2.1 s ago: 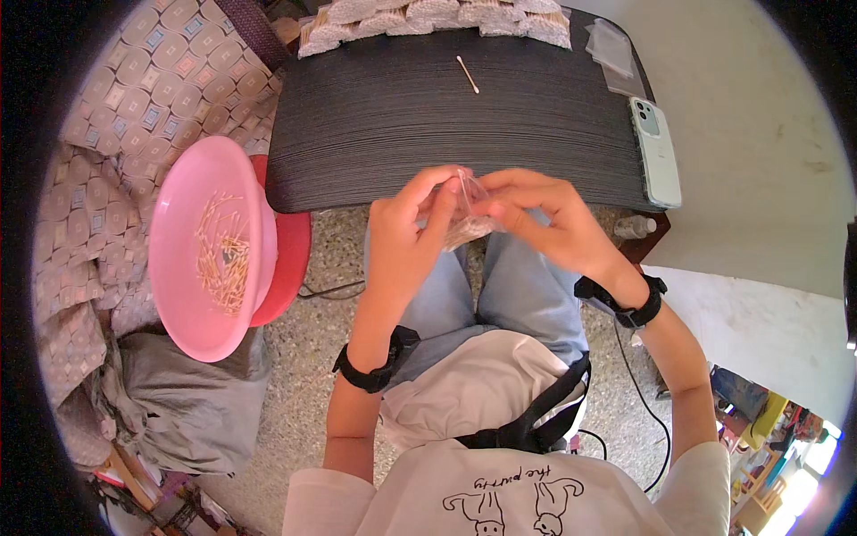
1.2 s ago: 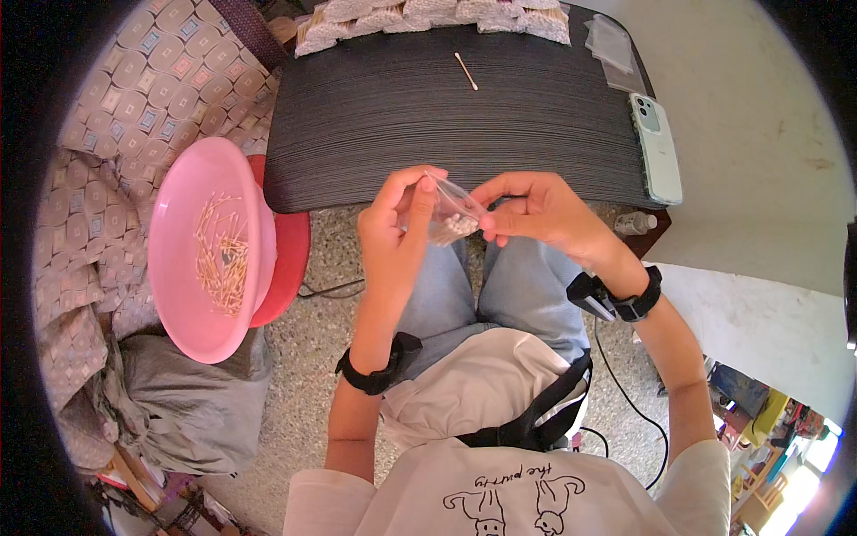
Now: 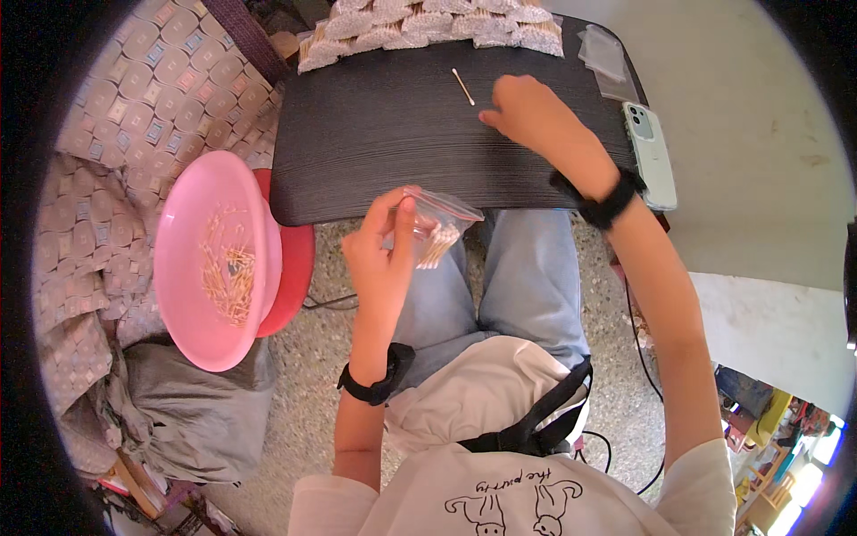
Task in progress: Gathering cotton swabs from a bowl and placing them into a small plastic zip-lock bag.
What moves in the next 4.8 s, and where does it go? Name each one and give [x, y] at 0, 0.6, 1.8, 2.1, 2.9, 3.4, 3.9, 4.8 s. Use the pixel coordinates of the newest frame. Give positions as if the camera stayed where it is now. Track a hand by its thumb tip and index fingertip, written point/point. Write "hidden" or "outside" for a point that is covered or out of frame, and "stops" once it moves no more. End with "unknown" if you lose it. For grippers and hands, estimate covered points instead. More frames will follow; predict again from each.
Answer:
clear zip-lock bag with cotton swabs: [439, 228] [443, 240] [455, 258] [450, 266] [477, 229] [475, 227] [472, 228] [527, 136]
single cotton swab: [463, 87] [436, 94] hidden hidden hidden hidden hidden hidden
left hand: [407, 203]/[411, 193] [412, 208]/[415, 199] [438, 227]/[439, 217] [437, 226]/[440, 215] [469, 257]/[467, 247] [457, 244]/[456, 236] [447, 228]/[445, 225] [318, 254]/[328, 246]
right hand: [481, 113]/[491, 102] [465, 101]/[468, 94] [482, 243]/[469, 233] [475, 276]/[459, 259] [486, 244]/[492, 222] [483, 229]/[484, 199] [485, 227]/[487, 226] [541, 127]/[570, 106]

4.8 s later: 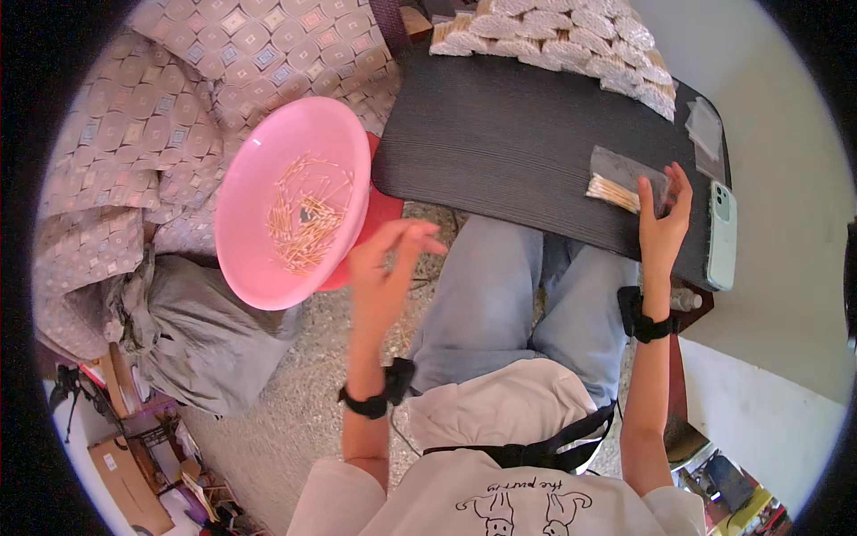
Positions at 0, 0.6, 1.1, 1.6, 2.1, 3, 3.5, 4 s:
large bunch of cotton swabs: [307, 221] [307, 221] [307, 221] [307, 221] [307, 221] [307, 221] [333, 216] [331, 227]
left hand: [415, 230]/[424, 226] [293, 181]/[278, 152] [226, 215]/[221, 216] [181, 210]/[174, 205] [212, 218]/[211, 213] [328, 182]/[319, 150] [326, 237]/[323, 194] [312, 264]/[326, 205]
right hand: [639, 180]/[668, 169] [632, 184]/[653, 173] [631, 186]/[648, 176] [635, 188]/[647, 180] [633, 186]/[640, 181] unknown

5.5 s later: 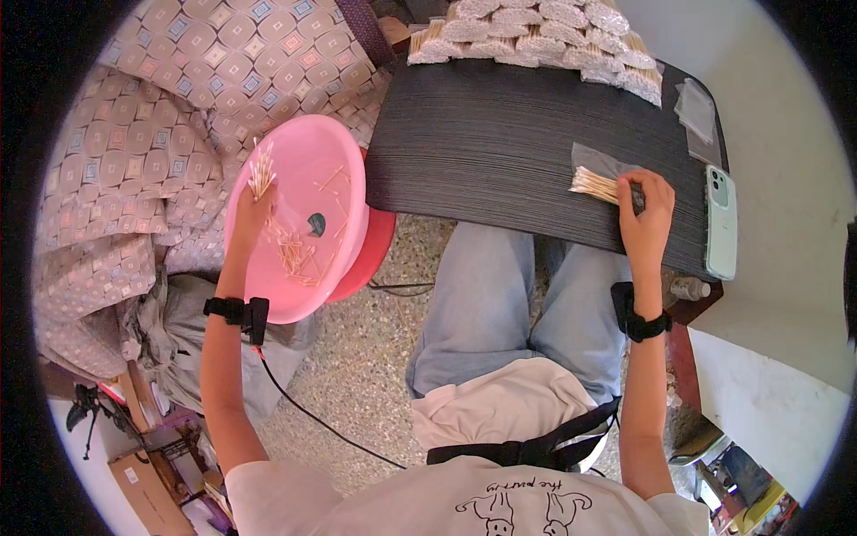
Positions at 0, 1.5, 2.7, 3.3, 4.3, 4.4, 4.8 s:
empty clear zip-lock bag: hidden [420, 171] [696, 112] stops
large bunch of cotton swabs: [261, 174] [288, 167] [273, 150] [569, 95] [529, 121] stops
left hand: [274, 181]/[274, 187] [308, 169]/[313, 179] [286, 164]/[287, 167] [536, 116]/[530, 94] [315, 178]/[303, 141] [291, 219]/[275, 177] [316, 279]/[291, 220]
right hand: [621, 183]/[627, 178] [473, 157]/[469, 152] [711, 144]/[707, 121] [644, 171]/[640, 163] [652, 175]/[645, 170] [653, 173]/[646, 168] [662, 180]/[656, 176]

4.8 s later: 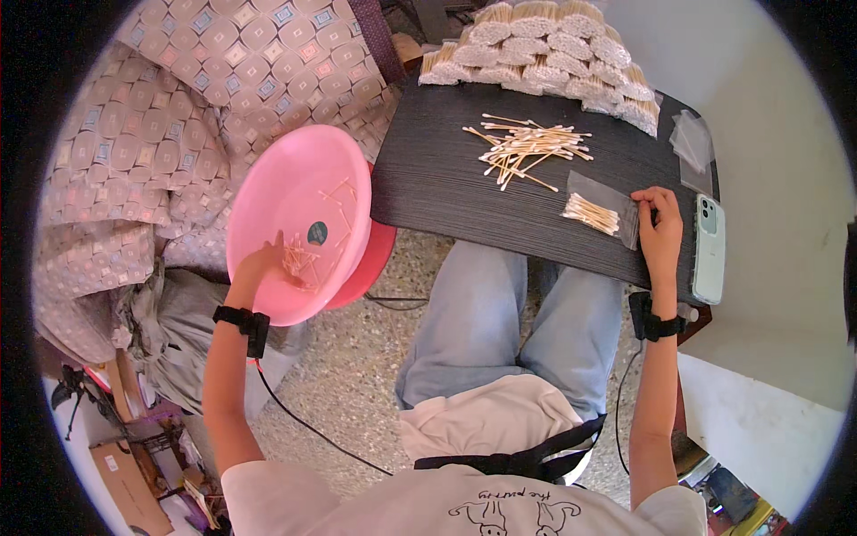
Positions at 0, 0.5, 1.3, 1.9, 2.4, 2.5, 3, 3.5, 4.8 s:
small bunch of cotton swabs: [297, 260] [283, 272] [285, 253] [265, 203] [458, 98] [490, 107] [479, 124] stops
left hand: [300, 292]/[276, 230] [295, 286]/[266, 245] [285, 257]/[279, 239] [268, 203]/[267, 211] [455, 111]/[456, 103] [488, 123]/[485, 111] [350, 126]/[337, 91] [316, 230]/[309, 174] [339, 202]/[323, 206]

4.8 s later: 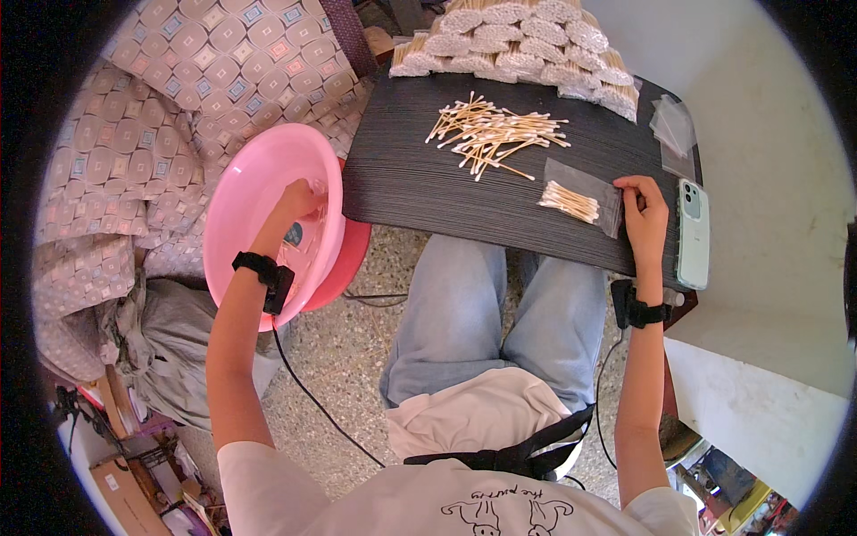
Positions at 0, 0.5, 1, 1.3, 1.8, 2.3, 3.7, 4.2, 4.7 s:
a few cotton swabs: [315, 201] [308, 198] [302, 201] [294, 198] [272, 102] [475, 104] hidden hidden hidden
left hand: [324, 200]/[309, 205] [323, 187]/[314, 191] [313, 194]/[312, 196] [300, 197]/[306, 190] [279, 101]/[290, 96] [473, 108]/[480, 88] [312, 231]/[309, 227] [326, 227]/[324, 221] [318, 223]/[313, 217]

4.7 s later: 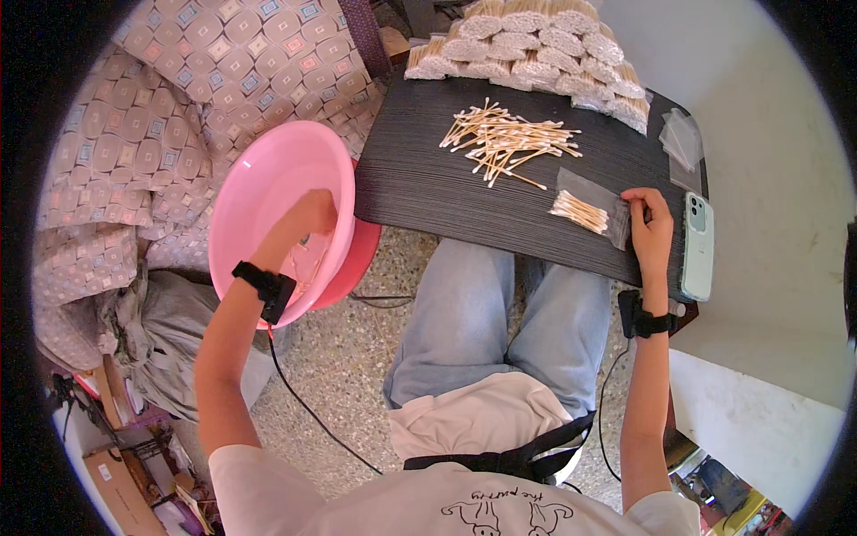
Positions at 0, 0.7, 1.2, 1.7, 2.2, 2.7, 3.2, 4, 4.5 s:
a few cotton swabs: [325, 217] [447, 134] hidden hidden hidden hidden hidden hidden hidden
a few cotton swabs: hidden hidden [302, 266] [302, 266] [305, 259] [306, 257] [304, 250] [300, 243] [301, 229]
left hand: [339, 218]/[334, 212] [430, 128]/[428, 129] [281, 179]/[281, 167] [302, 294]/[284, 228] [308, 284]/[297, 235] [290, 287]/[303, 227] [292, 274]/[289, 250] [298, 256]/[293, 239] [298, 239]/[292, 230]

